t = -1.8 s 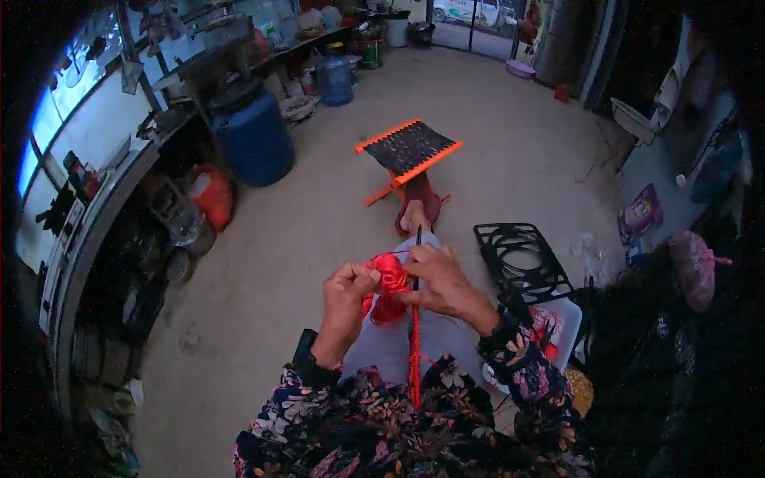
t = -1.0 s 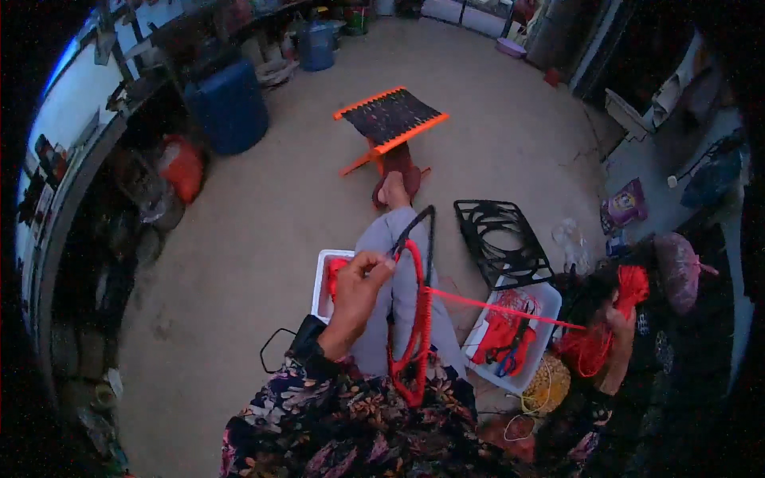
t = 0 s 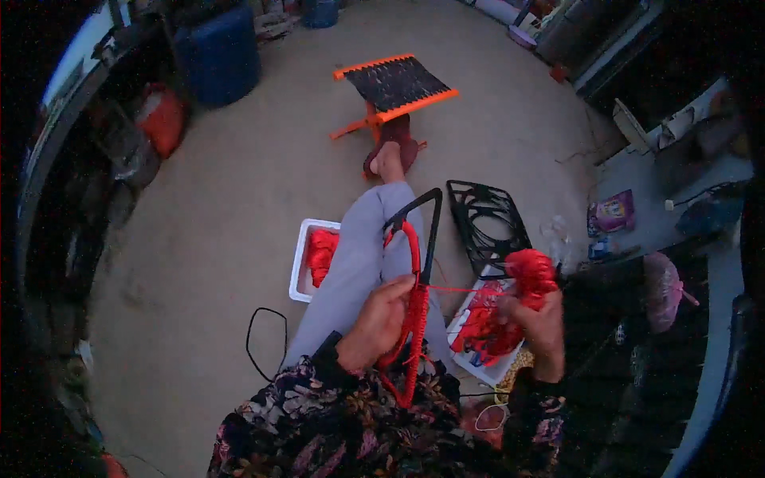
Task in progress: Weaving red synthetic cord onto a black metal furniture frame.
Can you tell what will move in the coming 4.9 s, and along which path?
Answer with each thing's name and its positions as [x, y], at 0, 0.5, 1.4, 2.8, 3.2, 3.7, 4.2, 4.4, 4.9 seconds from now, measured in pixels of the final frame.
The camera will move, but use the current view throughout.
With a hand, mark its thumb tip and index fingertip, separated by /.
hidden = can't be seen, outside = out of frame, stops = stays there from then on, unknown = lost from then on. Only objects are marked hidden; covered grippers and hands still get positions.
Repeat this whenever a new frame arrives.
bundle of red cord: [520, 299] [497, 311] [474, 336] [438, 229] [325, 235] [310, 261] [264, 260] [328, 273] [394, 260]
left hand: [407, 277]/[420, 282] [412, 283]/[425, 287] [414, 291]/[424, 289] [435, 240]/[428, 235] [305, 224]/[329, 230] [291, 259]/[305, 251] [265, 258]/[272, 245] [315, 278]/[325, 267] [413, 281]/[416, 265]
right hand: [501, 303]/[506, 288] [485, 305]/[489, 285] [444, 341]/[453, 321] [453, 213]/[469, 166] [460, 245]/[475, 183] [435, 292]/[432, 279] [443, 297]/[443, 286] [456, 298]/[458, 288] [440, 300]/[442, 264]

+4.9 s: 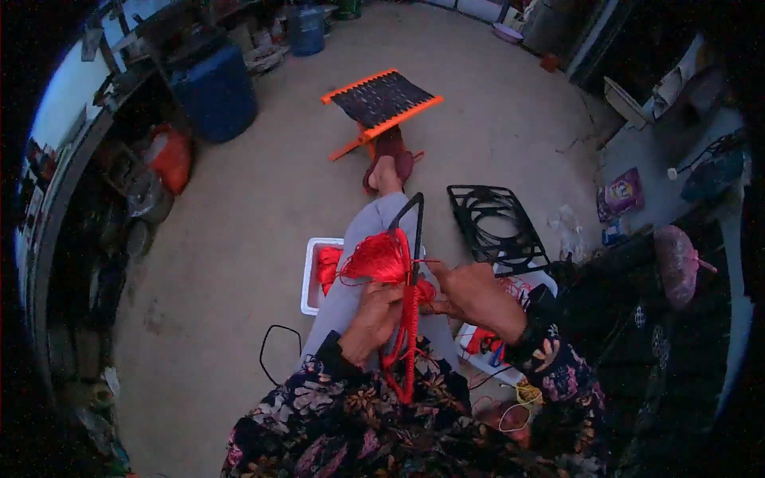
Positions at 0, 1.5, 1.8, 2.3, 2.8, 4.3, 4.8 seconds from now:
bundle of red cord: [385, 265] [473, 231] [625, 277] [508, 316] [534, 312] [449, 311] [455, 296]
left hand: [406, 284]/[408, 268] [412, 257]/[407, 239] [392, 283]/[403, 288] [407, 280]/[418, 281] [402, 281]/[412, 280] [420, 296]/[428, 283] [404, 295]/[398, 269]
right hand: [435, 301]/[433, 264] [451, 229]/[441, 220] [653, 209]/[636, 219] [491, 304]/[493, 295] [508, 313]/[515, 306] [436, 301]/[433, 306] [426, 312]/[427, 301]

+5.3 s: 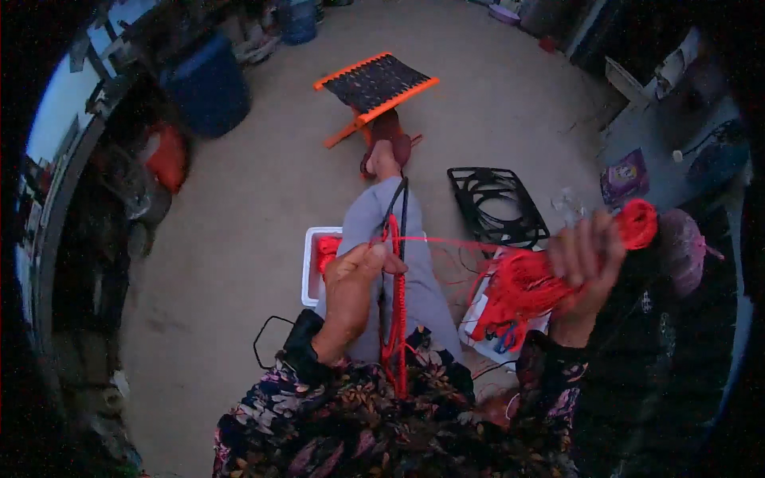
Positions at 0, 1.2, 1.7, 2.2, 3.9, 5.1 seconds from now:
bundle of red cord: [568, 269] [369, 270] [367, 255] [563, 283] [474, 299] [489, 267]
black metal frame partly wrapped in red cord: [398, 289] [398, 289] [398, 289] [398, 289] [418, 292] [407, 287]
left hand: [380, 249]/[392, 266] [349, 267]/[344, 273] [353, 247]/[351, 255] [398, 245]/[393, 254] [403, 275]/[421, 274] [392, 275]/[404, 274]
right hand: [612, 228]/[600, 248] [380, 294]/[377, 266] [379, 273]/[371, 242] [609, 246]/[597, 259] [469, 288]/[473, 283] [475, 252]/[481, 255]

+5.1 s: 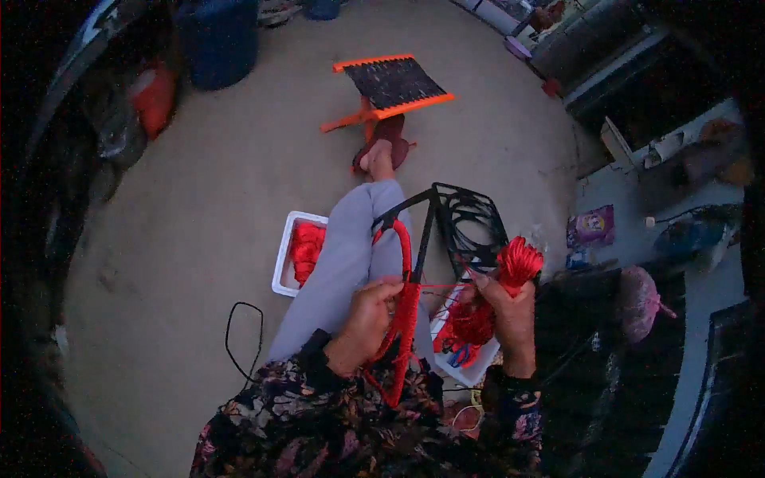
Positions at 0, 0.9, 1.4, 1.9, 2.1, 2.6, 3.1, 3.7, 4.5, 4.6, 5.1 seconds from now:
bundle of red cord: [494, 293] [535, 281] [532, 263] [591, 328] [623, 341] [628, 326] [571, 309] [461, 234] [389, 130] [356, 172] [365, 263]
black metal frame partly wrapped in red cord: [408, 296] [450, 327] [450, 327] [395, 296] [400, 294] [401, 294] stops
left hand: [394, 282]/[404, 283] [429, 257]/[429, 229] [495, 272]/[487, 222] [395, 282]/[409, 292] [393, 279]/[408, 291] [394, 285]/[406, 298] [393, 283]/[407, 297] [437, 245]/[436, 189] [388, 140]/[385, 119] [353, 178]/[350, 155] [380, 279]/[364, 259]
right hand: [485, 278]/[487, 281] [539, 257]/[534, 252] [519, 255]/[517, 246] [633, 314]/[624, 307] [649, 324]/[645, 319] [645, 309]/[639, 313] [593, 285]/[583, 290] [451, 240]/[449, 220] [447, 253]/[471, 230] [418, 266]/[428, 250] [399, 309]/[398, 287]

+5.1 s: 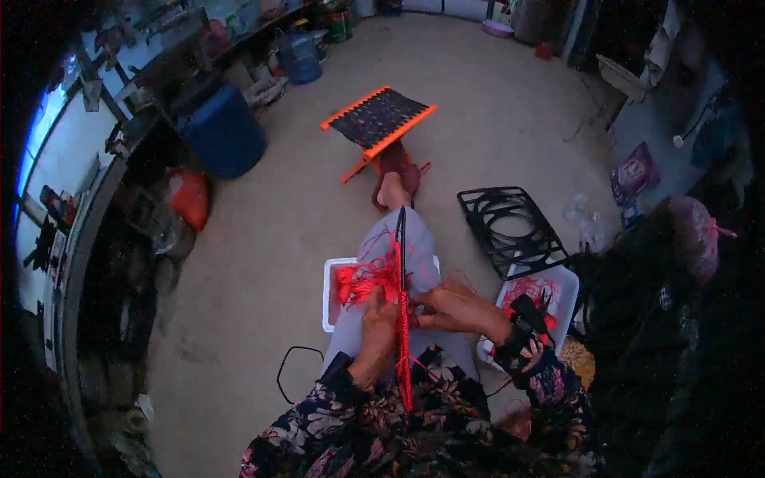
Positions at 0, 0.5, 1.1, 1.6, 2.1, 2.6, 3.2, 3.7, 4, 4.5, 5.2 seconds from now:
bundle of red cord: [382, 287] [397, 275] [518, 239] [681, 314] [538, 328] [445, 287] [446, 285] [451, 309] [505, 303] [545, 276] [549, 273]
black metal frame partly wrapped in red cord: [403, 311] [403, 311] [408, 306] [422, 310] [419, 309] [415, 310] [417, 308] [412, 309] [412, 309] [412, 307] [423, 306]
left hand: [397, 298]/[385, 283] [399, 287]/[410, 280] [403, 288]/[421, 292] [409, 286]/[421, 288] [407, 239]/[404, 244] [399, 234]/[400, 239] [398, 234]/[400, 236] [413, 245]/[415, 240] [399, 285]/[400, 278] [404, 288]/[404, 282] [410, 289]/[413, 282]
right hand: [421, 322]/[419, 302] [422, 298]/[426, 285] [571, 152]/[551, 183] [690, 291]/[685, 263] [522, 325]/[519, 297] [427, 262]/[432, 255] [431, 271]/[440, 277] [436, 298]/[447, 302] [507, 281]/[513, 283] [554, 241]/[560, 247] [587, 208]/[589, 227]

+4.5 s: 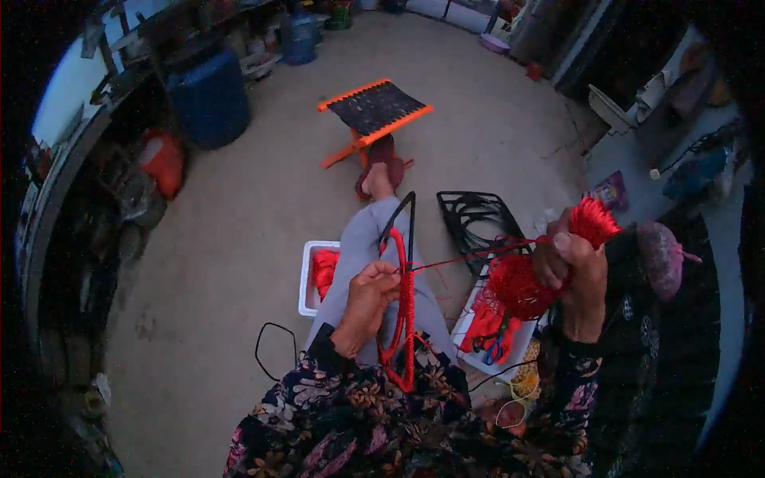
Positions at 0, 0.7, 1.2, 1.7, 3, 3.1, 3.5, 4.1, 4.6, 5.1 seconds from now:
bundle of red cord: [550, 263] [558, 259] [515, 258] [528, 215] [392, 286] [393, 285] [368, 277] [389, 251] [576, 291] [553, 318]
left hand: [395, 273]/[395, 268] [400, 275]/[402, 268] [413, 280]/[423, 272] [411, 273]/[406, 255] [358, 276]/[361, 278] [364, 280]/[366, 280] [351, 265]/[352, 267] [383, 249]/[380, 252] [378, 246]/[381, 248] [383, 275]/[392, 276]
right hand: [561, 234]/[562, 240] [594, 208]/[593, 224] [576, 186]/[571, 193] [523, 175]/[531, 178] [366, 298]/[369, 264] [364, 295]/[368, 256] [393, 291]/[387, 263] [393, 271]/[393, 239] [613, 250]/[600, 259] [546, 308]/[549, 305]

